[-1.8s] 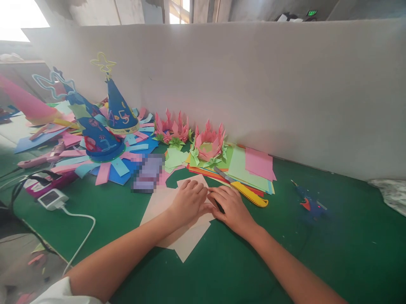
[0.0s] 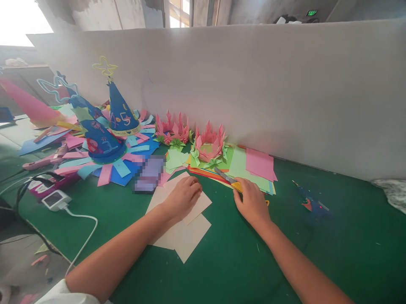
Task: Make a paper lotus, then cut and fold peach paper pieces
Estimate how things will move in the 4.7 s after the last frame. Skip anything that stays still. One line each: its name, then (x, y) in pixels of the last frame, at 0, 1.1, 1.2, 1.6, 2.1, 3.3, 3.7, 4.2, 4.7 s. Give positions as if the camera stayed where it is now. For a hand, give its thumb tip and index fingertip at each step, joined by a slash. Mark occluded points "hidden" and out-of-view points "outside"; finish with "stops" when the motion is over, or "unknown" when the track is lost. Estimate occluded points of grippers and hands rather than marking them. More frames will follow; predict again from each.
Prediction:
yellow utility knife: (242, 188) (239, 207) (239, 207) (235, 218) (234, 218) (229, 212) (221, 203) (214, 194) (209, 188)
left hand: (200, 190)/(202, 195) (200, 191)/(198, 190) (201, 193)/(198, 190) (205, 198)/(201, 194) (206, 201)/(200, 190) (206, 201)/(198, 184) (206, 201)/(194, 179) stops
right hand: (237, 189)/(233, 180) (244, 210)/(230, 206) (244, 211)/(230, 206) (236, 217)/(225, 210) (235, 218)/(226, 213) (228, 211)/(220, 205) (219, 202)/(214, 197) (209, 193)/(207, 192) (205, 184)/(201, 183)

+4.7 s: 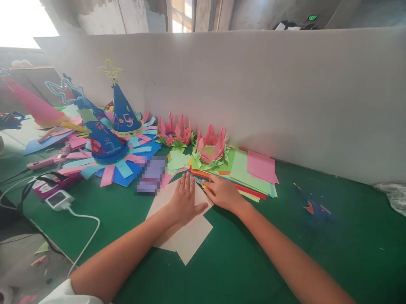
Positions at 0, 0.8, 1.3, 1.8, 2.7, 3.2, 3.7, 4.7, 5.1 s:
yellow utility knife: (211, 190) (227, 198) stops
small folded peach paper: (192, 200) (192, 220) stops
large peach paper sheet: hidden hidden hidden hidden (231, 186) (231, 180) (225, 188) (215, 179) (246, 169)
pink paper squares: (262, 167) (262, 167) (262, 167) (262, 167) (264, 167) (267, 170) (269, 177) stops
left hand: (207, 204)/(194, 179) (203, 190)/(197, 195) (204, 193)/(200, 196) (203, 193)/(199, 196) (203, 193)/(199, 196) (206, 195)/(206, 194) (217, 203)/(224, 198) (197, 175)/(192, 176) (191, 170)/(195, 182)
right hand: (207, 187)/(203, 185) (249, 186)/(251, 185) (260, 187)/(247, 186) (262, 188)/(245, 182) (248, 186)/(247, 181) (252, 182)/(249, 181) (233, 202)/(228, 198) (236, 201)/(229, 197) (251, 182)/(248, 187)

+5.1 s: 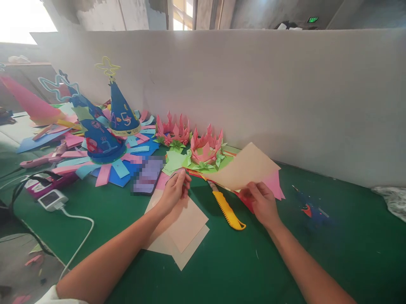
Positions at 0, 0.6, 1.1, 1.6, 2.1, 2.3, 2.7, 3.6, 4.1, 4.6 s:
yellow utility knife: (224, 206) (224, 206) (224, 206) (224, 206) (224, 206) (224, 206) (224, 206) (220, 198) (242, 188) (256, 185)
large peach paper sheet: (244, 170) (215, 220) (216, 219) (209, 216) (208, 234) (208, 235) (208, 238) (197, 187) (195, 184) (210, 201)
left hand: (188, 170)/(192, 182) (204, 189)/(202, 187) (215, 211)/(212, 186) (211, 193)/(201, 204) (214, 206)/(203, 215) (215, 208)/(204, 216) (215, 211)/(203, 219) (188, 173)/(184, 180) (184, 169)/(183, 175) (204, 188)/(195, 190)
right hand: (249, 184)/(246, 189) (235, 197)/(236, 200) (233, 197)/(237, 198) (239, 190)/(234, 188) (232, 190)/(223, 185) (232, 188)/(224, 182) (230, 187)/(223, 179) (215, 198)/(213, 184) (245, 193)/(240, 186) (213, 197)/(209, 191)

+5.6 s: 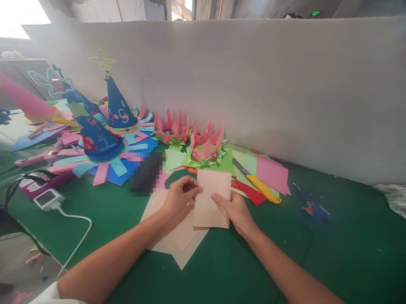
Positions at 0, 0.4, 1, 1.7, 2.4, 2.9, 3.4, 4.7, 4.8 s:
large peach paper sheet: (213, 199) (212, 199) (212, 199) (201, 198) (200, 201) stops
left hand: (202, 188)/(197, 189) (202, 188)/(200, 187) (202, 188)/(200, 187) (195, 188)/(195, 188) (192, 192)/(196, 190) (189, 195)/(192, 192) (192, 197)/(193, 204) (150, 171)/(157, 161) (147, 171)/(155, 160)
right hand: (213, 194)/(212, 191) (214, 194)/(212, 191) (213, 193)/(212, 191) (208, 207)/(197, 199) (203, 216)/(190, 213) (205, 213)/(193, 208) (205, 215)/(203, 192) stops

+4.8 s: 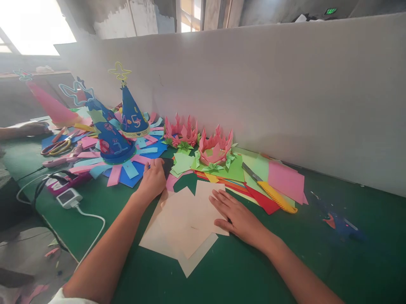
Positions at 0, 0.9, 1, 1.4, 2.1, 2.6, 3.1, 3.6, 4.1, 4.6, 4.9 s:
large peach paper sheet: (211, 208) (211, 208) (211, 208) (211, 208) (211, 208) (212, 208) (212, 207) (211, 209) (207, 209) (205, 209) (202, 209)
left hand: (157, 174)/(164, 164) (211, 213)/(206, 203) (212, 218)/(205, 203) (215, 224)/(208, 201) (217, 232)/(209, 201) (215, 230)/(207, 205) (215, 230)/(207, 201) (215, 231)/(207, 202) (214, 229)/(219, 220) (218, 233)/(219, 216) (220, 242)/(218, 209)

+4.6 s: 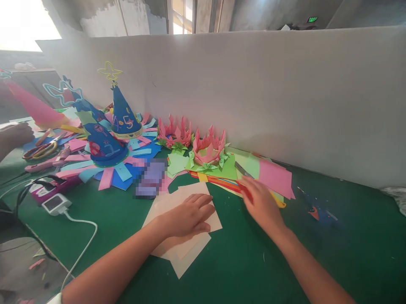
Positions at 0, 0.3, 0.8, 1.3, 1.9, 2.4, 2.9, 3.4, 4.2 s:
yellow utility knife: (259, 187) (258, 187) (244, 211) (240, 226) (236, 230) (240, 230) (239, 227) (237, 225) (224, 211)
left hand: (212, 231)/(214, 214) (215, 240)/(212, 207) (203, 212)/(197, 216) (207, 208)/(200, 212) (210, 210)/(206, 198) (209, 210)/(205, 197) (212, 213)/(205, 199) (210, 212)/(202, 191) (210, 212)/(200, 186)
right hand: (244, 191)/(237, 182) (258, 188)/(254, 178) (248, 214)/(234, 200) (248, 229)/(227, 216) (237, 230)/(224, 218) (240, 230)/(228, 219) (240, 226)/(227, 216) (237, 223)/(224, 214) (224, 208)/(214, 200)

